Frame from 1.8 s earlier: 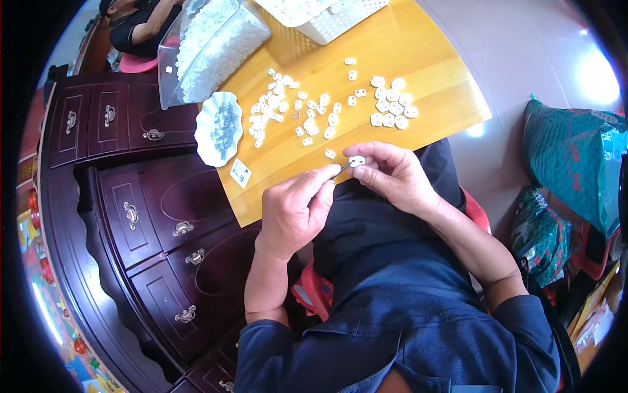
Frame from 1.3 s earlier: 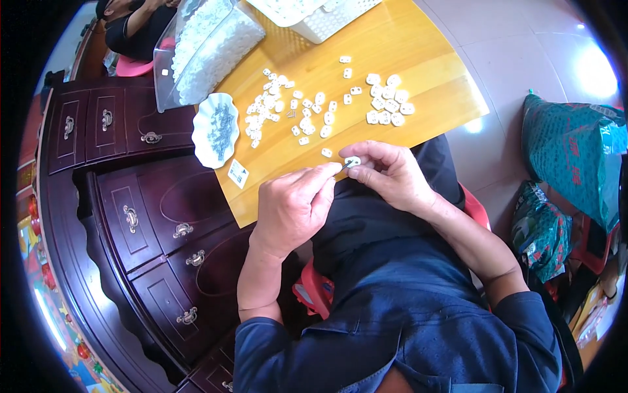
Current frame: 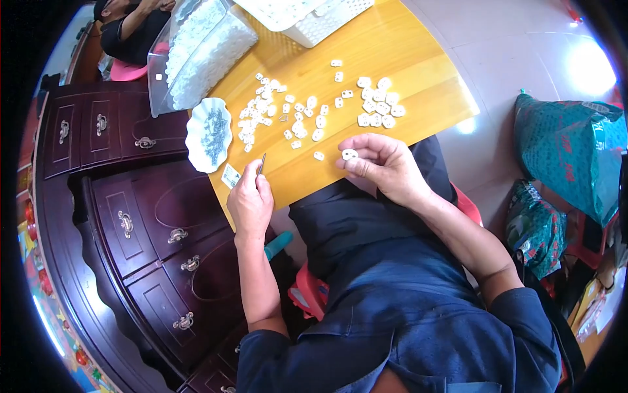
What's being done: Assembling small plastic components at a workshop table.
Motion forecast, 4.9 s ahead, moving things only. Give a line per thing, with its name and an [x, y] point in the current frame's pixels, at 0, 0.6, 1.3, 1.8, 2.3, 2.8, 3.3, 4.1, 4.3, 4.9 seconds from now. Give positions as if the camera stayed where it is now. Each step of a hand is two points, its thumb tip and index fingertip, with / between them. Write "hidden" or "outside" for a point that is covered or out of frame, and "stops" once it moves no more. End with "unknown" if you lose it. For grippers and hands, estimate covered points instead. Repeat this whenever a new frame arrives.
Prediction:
white plastic cord lock housing: [349, 154] [357, 150] [361, 146] [358, 146] [348, 155] [346, 159] [347, 155] [349, 163] [355, 155] [354, 169]
left hand: [261, 177]/[260, 163] [264, 168]/[258, 159] [285, 123]/[285, 122] [281, 118]/[278, 121] [344, 163]/[341, 146] [343, 164]/[345, 151] [343, 161]/[344, 152] [337, 157]/[344, 156] [346, 161]/[352, 151] [326, 170]/[324, 153]
right hand: [348, 161]/[342, 149] [356, 155]/[353, 146] [364, 148]/[364, 143] [359, 152]/[363, 143] [356, 156]/[356, 144] [356, 156]/[356, 157] [356, 154]/[353, 163] [358, 154]/[354, 164] [363, 150]/[357, 159] [357, 159]/[354, 165]

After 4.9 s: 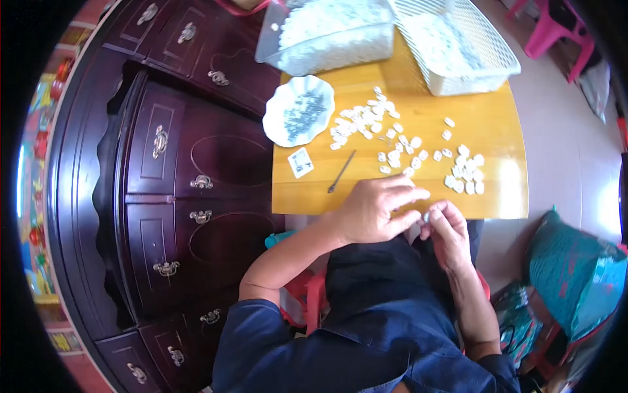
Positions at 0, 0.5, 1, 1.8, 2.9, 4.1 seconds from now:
blue-handled folding knife: hidden hidden hidden [288, 157] [377, 199] [387, 232]
white plastic cord lock housing: [427, 216] hidden hidden hidden hidden [420, 198]
left hand: [412, 207]/[420, 193] [269, 83]/[269, 84] [289, 66]/[289, 68] [281, 157]/[283, 151] [350, 183]/[358, 188] [399, 213]/[401, 220]
right hand: [434, 210]/[428, 212] [410, 215]/[407, 214] [406, 217]/[404, 215] [391, 210]/[385, 214] [407, 209]/[401, 208] [428, 194]/[423, 184]

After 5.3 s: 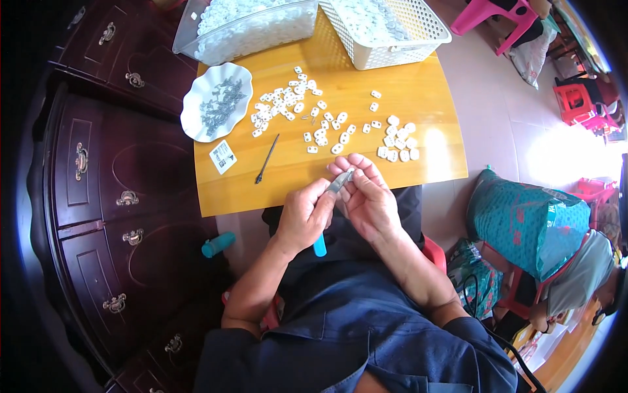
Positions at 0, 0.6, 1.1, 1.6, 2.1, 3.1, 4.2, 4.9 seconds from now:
blue-handled folding knife: [322, 214] [319, 217] [322, 216] [324, 208] [323, 206] [326, 181] [323, 186] [330, 179]
white plastic cord lock housing: [350, 175] [349, 176] [351, 173] [352, 170] [352, 169] [343, 173] [337, 179] [340, 169]
left hand: [333, 192]/[335, 202] [331, 196]/[329, 206] [335, 196]/[332, 205] [336, 191]/[332, 197] [335, 185]/[336, 193] [320, 186]/[314, 191] [314, 191]/[308, 193] [320, 190]/[319, 189]
right hand: [360, 170]/[351, 158] [358, 172]/[352, 159] [359, 168]/[352, 158] [358, 167]/[352, 157] [357, 165]/[351, 156] [348, 169]/[343, 162] [337, 179]/[332, 171] [340, 168]/[337, 161]

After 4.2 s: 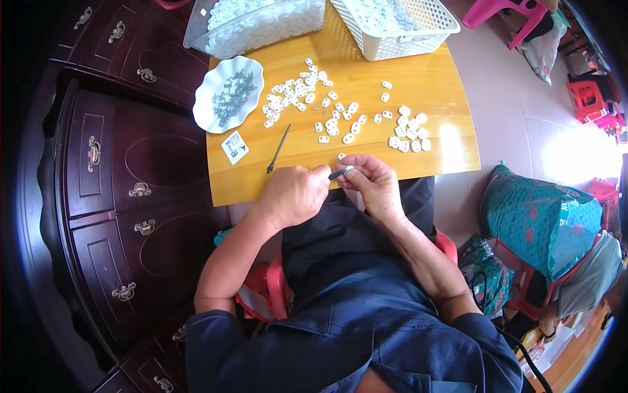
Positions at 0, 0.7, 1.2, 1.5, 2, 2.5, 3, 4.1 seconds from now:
blue-handled folding knife: [334, 177] [340, 169] [309, 184] [351, 253] [348, 278] [216, 144] [203, 61] hidden
white plastic cord lock housing: [348, 170] [351, 159] [361, 150] [368, 146] [369, 146] [366, 146] [373, 150] [354, 164]
left hand: [324, 182]/[318, 183] [331, 180]/[330, 179] [313, 159]/[320, 162] [348, 216]/[360, 225] [342, 271]/[353, 269] [206, 147]/[213, 137] [196, 58]/[201, 60] [345, 168]/[346, 153]
right hand: [348, 170]/[343, 162] [351, 158]/[348, 152] [363, 150]/[360, 143] [371, 147]/[369, 138] [372, 145]/[369, 137] [370, 145]/[366, 137] [374, 151]/[370, 143] [358, 167]/[359, 156]

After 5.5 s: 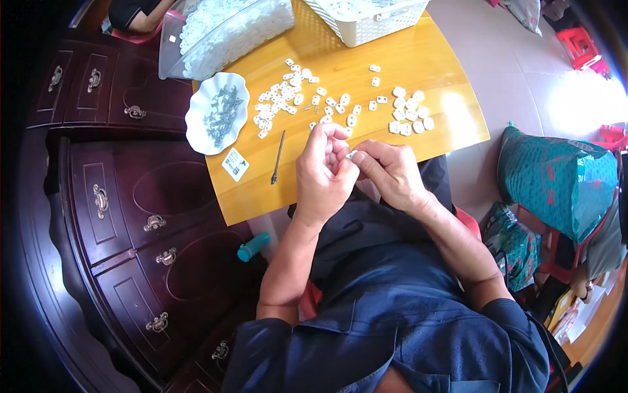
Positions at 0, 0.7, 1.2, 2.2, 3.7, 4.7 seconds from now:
white plastic cord lock housing: [351, 155] [350, 164] [351, 169] [356, 166] [406, 121] hidden
left hand: [351, 157]/[345, 138] [351, 173]/[357, 153] [352, 178]/[355, 157] [355, 173]/[358, 156] [312, 115]/[311, 114] [304, 117]/[300, 119]
right hand: [356, 156]/[354, 161] [359, 157]/[358, 176] [362, 167]/[355, 174] [365, 161]/[359, 172] [413, 120]/[419, 125] [345, 151]/[351, 147]

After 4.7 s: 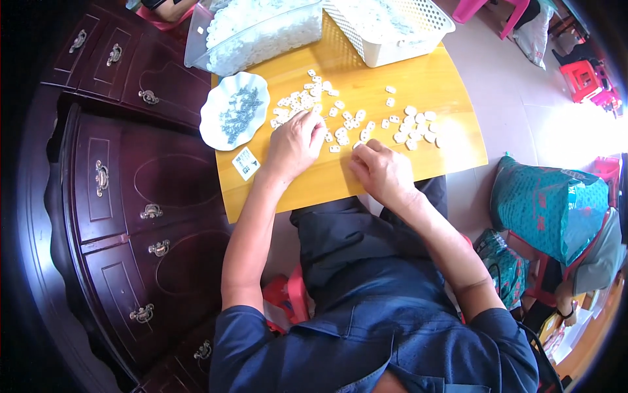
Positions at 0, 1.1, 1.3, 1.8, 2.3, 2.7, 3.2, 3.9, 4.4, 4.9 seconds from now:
small white plastic insert: hidden hidden [365, 178] [380, 182] [379, 185] [379, 186] [381, 186] [392, 174] [405, 168] [405, 165]
tiny metal spring: hidden hidden [359, 173] [376, 179] [378, 181] [378, 183] [380, 184] hidden hidden hidden
left hand: [322, 127]/[317, 127] [354, 177]/[354, 177] [354, 172]/[351, 173] [372, 177]/[369, 176] [374, 177]/[371, 177] [374, 178]/[373, 178] [375, 180]/[374, 180] [352, 152]/[348, 145] [354, 150]/[350, 151] [375, 167]/[376, 153]
right hand: [355, 163]/[362, 160] [365, 176]/[362, 184] [371, 173]/[362, 175] [384, 182]/[385, 176] [384, 188]/[392, 184] [385, 189]/[392, 184] [386, 189]/[395, 184] [398, 175]/[399, 173] [405, 170]/[410, 164] [414, 162]/[409, 166]

